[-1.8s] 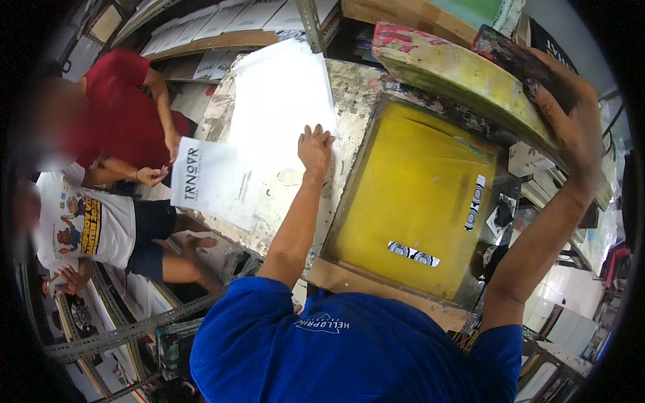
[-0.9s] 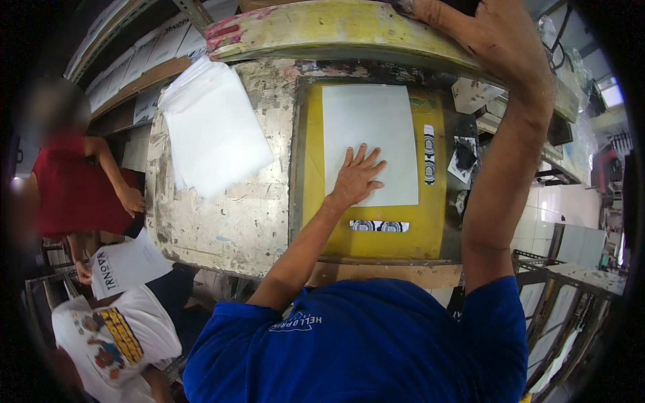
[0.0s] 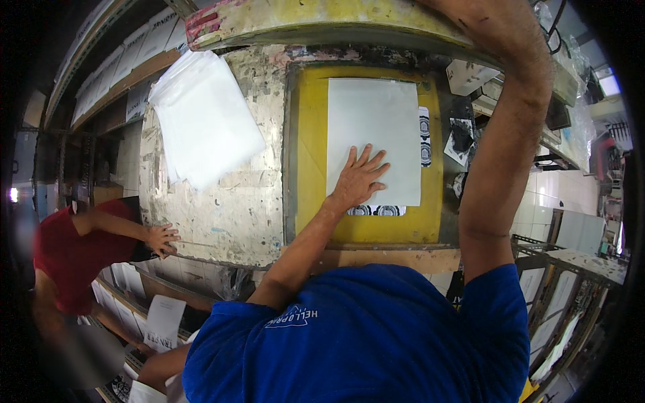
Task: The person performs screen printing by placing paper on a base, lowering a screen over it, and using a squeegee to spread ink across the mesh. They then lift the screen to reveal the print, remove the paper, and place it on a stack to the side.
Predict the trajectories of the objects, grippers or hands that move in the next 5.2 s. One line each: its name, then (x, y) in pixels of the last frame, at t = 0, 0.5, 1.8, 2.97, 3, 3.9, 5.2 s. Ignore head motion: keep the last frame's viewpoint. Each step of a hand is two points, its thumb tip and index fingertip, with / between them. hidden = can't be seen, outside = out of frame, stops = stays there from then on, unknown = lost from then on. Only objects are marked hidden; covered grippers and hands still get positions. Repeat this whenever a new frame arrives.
wooden printing screen frame: (368, 20) (361, 45) (361, 139) (368, 129) (367, 126) (360, 22) (369, 15)
ink-stained red squeegee: hidden hidden (373, 90) (385, 172) (387, 174) hidden outside
white sheet: (373, 141) (372, 145) hidden hidden hidden (373, 142) (176, 204)
left hand: (384, 188)/(387, 165) (368, 168)/(349, 130) (322, 229)/(297, 205) (317, 216)/(276, 191) (316, 213)/(273, 187) (332, 89)/(329, 85) (256, 135)/(246, 129)
right hand: outside (403, 19)/outside (376, 95)/(361, 68) (394, 179)/(370, 140) (393, 182)/(367, 144) outside outside

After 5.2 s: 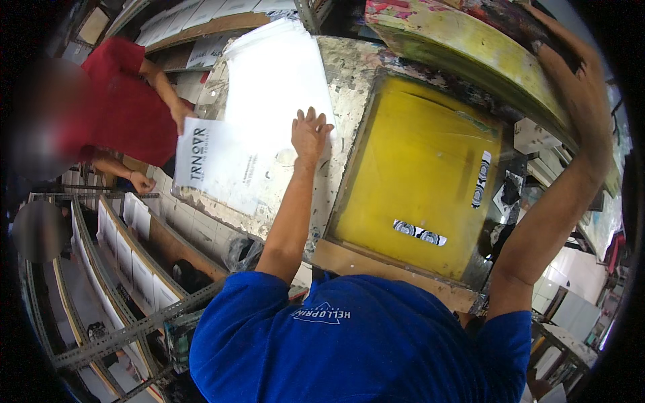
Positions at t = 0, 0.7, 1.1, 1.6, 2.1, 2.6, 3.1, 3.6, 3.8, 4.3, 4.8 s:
wooden printing screen frame: (489, 60) (498, 65) (501, 68) (509, 79) (500, 82) (465, 147) (435, 161) (432, 161) (429, 161) (434, 163) (442, 159)
ink-stained red squeegee: (524, 25) (531, 33) hidden hidden hidden (487, 134) (424, 221) (449, 132) (453, 104) (454, 85) (446, 172)
white sheet: (279, 91) (325, 111) (408, 141) (438, 167) (437, 169) (444, 212) hidden hidden hidden hidden hidden
left hand: (327, 123)/(319, 114) (357, 139)/(355, 134) (416, 184)/(419, 159) (436, 212)/(445, 189) (433, 217)/(444, 195) (404, 199)/(362, 132) (362, 230)/(350, 197) (361, 233)/(348, 203) (362, 235)/(348, 204) (363, 236)/(348, 205) (366, 227)/(345, 197)
right hand: (542, 52)/(535, 24) (534, 50)/(521, 11) (531, 49)/(526, 16) (534, 51)/(524, 17) (529, 54)/(520, 23) (490, 154)/(497, 111) (418, 226)/(415, 195) (447, 138)/(443, 108) (450, 108)/(445, 79) (455, 83)/(451, 62) (452, 187)/(456, 148)

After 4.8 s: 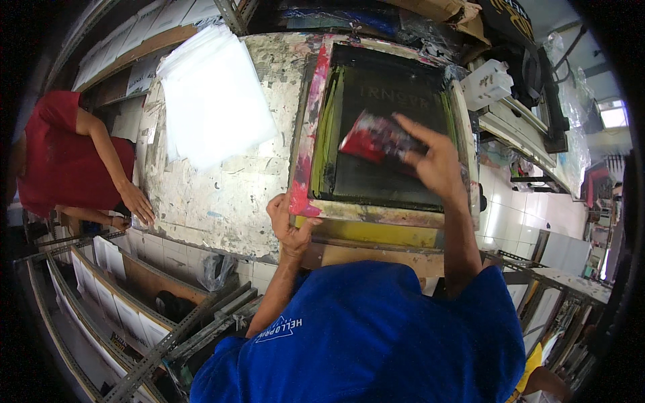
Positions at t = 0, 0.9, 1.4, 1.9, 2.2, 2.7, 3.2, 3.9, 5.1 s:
wooden printing screen frame: (385, 131) (434, 34) (419, 28) (417, 23) (416, 23) (420, 21) (414, 22) (426, 24) (388, 129)
ink-stained red squeegee: (391, 143) hidden hidden hidden outside outside hidden hidden (402, 173)
white sheet: hidden (382, 147) (365, 127) (227, 158) (190, 178) (190, 178) (190, 178) hidden hidden
white sheet: hidden hidden hidden hidden hidden (217, 101) (265, 122) (380, 135) hidden
left hand: (323, 216)/(295, 191) (347, 92)/(342, 83) (297, 86)/(296, 86) (167, 181)/(165, 181) (223, 134)/(212, 128) (255, 118)/(251, 114) (301, 146)/(290, 128) (389, 176)/(392, 150) (326, 214)/(286, 171)
right hand: (401, 156)/(396, 116) (482, 0)/outside outside outside outside outside outside outside (398, 183)/(392, 150)

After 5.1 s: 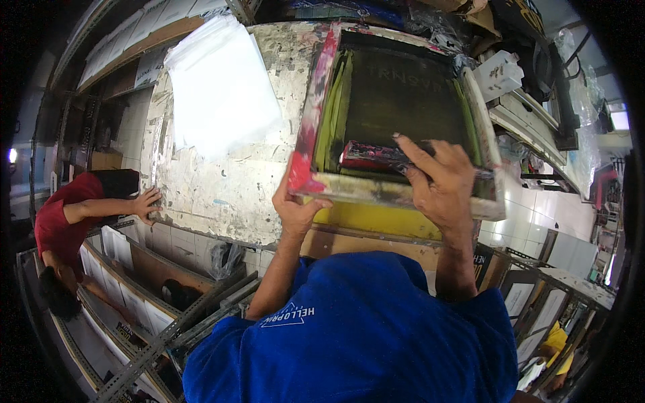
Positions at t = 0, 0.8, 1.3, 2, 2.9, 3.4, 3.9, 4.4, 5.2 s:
wooden printing screen frame: (395, 116) (384, 123) (386, 125) (393, 117) (436, 5) outside (411, 2) outside outside
ink-stained red squeegee: (408, 161) (399, 96) (393, 49) (404, 176) outside outside outside outside outside
white sheet: hidden hidden hidden hidden (390, 135) (375, 118) (248, 148) (182, 174) (182, 174)
white sheet: hidden hidden hidden hidden hidden hidden hidden (220, 88) (349, 115)
left hand: (332, 202)/(293, 158) (325, 211)/(309, 184) (329, 212)/(308, 185) (326, 201)/(299, 175) (352, 71)/(349, 64) (304, 69)/(302, 70) (176, 166)/(176, 168) (276, 115)/(266, 104) (372, 152)/(372, 127)
right hand: (405, 171)/(399, 137) (397, 103)/(388, 72) (395, 50)/(382, 32) (403, 181)/(386, 155) outside outside outside outside outside

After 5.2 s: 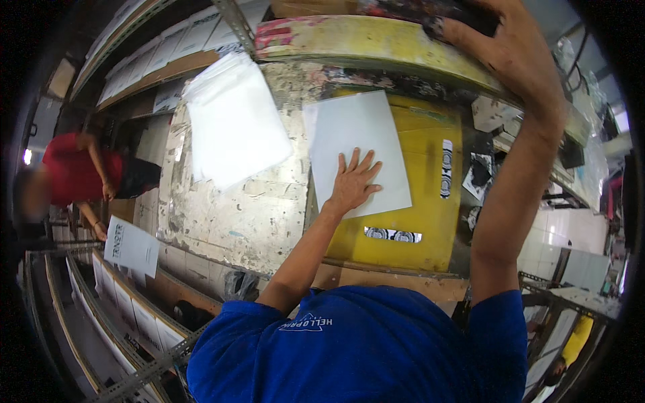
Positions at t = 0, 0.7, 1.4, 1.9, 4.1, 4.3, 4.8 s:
wooden printing screen frame: (413, 48) (426, 58) (398, 160) (395, 158) (430, 66) (430, 61) (400, 49)
ink-stained red squeegee: (428, 12) (421, 125) (405, 202) (400, 204) (435, 27) (434, 25) (437, 17)
white sheet: (358, 153) (397, 168) hidden hidden (396, 171) (397, 170) (341, 153)
left hand: (379, 189)/(379, 164) (413, 210)/(418, 186) (337, 237)/(314, 206) (336, 243)/(318, 218) (361, 109)/(354, 101) (364, 110)/(359, 106) (267, 135)/(267, 137)
right hand: (431, 31)/(433, 1) (427, 32)/outside (405, 209)/(404, 180) (396, 213)/(386, 182) (447, 56)/(444, 4) (447, 50)/(441, 6) (442, 38)/outside

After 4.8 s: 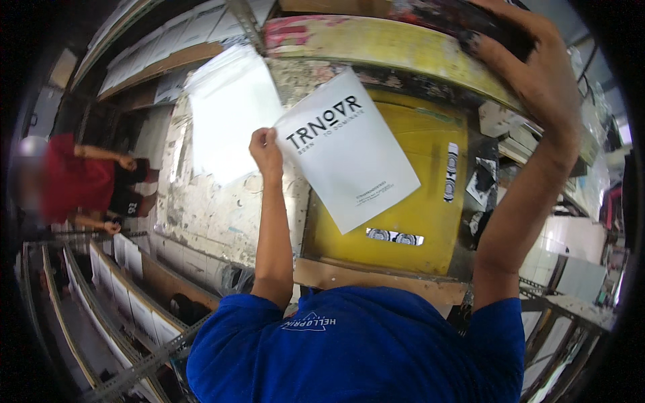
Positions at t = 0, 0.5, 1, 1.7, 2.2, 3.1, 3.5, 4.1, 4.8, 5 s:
wooden printing screen frame: (418, 52) (422, 60) (422, 53) (423, 55) (446, 68) (443, 79) (440, 78) (409, 160) (397, 160) (397, 160)
ink-stained red squeegee: (459, 22) (467, 27) (462, 24) (457, 24) (448, 29) (425, 40) (425, 127) (414, 206) (410, 156) (414, 115)
white sheet: (345, 151) (241, 190) (229, 195) (229, 195) (229, 195) hidden hidden hidden hidden hidden
white sheet: hidden hidden (238, 112) (286, 133) (393, 148) (401, 170) (402, 170) hidden hidden hidden
left hand: (271, 130)/(271, 132) (183, 207)/(182, 209) (297, 139)/(291, 134) (327, 148)/(322, 140) (403, 192)/(408, 167) (405, 217)/(415, 194) (409, 219)/(418, 194) (343, 233)/(306, 194) (341, 245)/(320, 218) (340, 246)/(320, 219)
right hand: (463, 44)/(455, 3) (480, 47)/(471, 15) (480, 46)/(472, 13) (474, 46)/(469, 10) (456, 49)/(459, 14) (458, 53)/(461, 27) (456, 59)/(463, 28) (417, 215)/(418, 185) (407, 164)/(400, 134) (411, 122)/(402, 93)

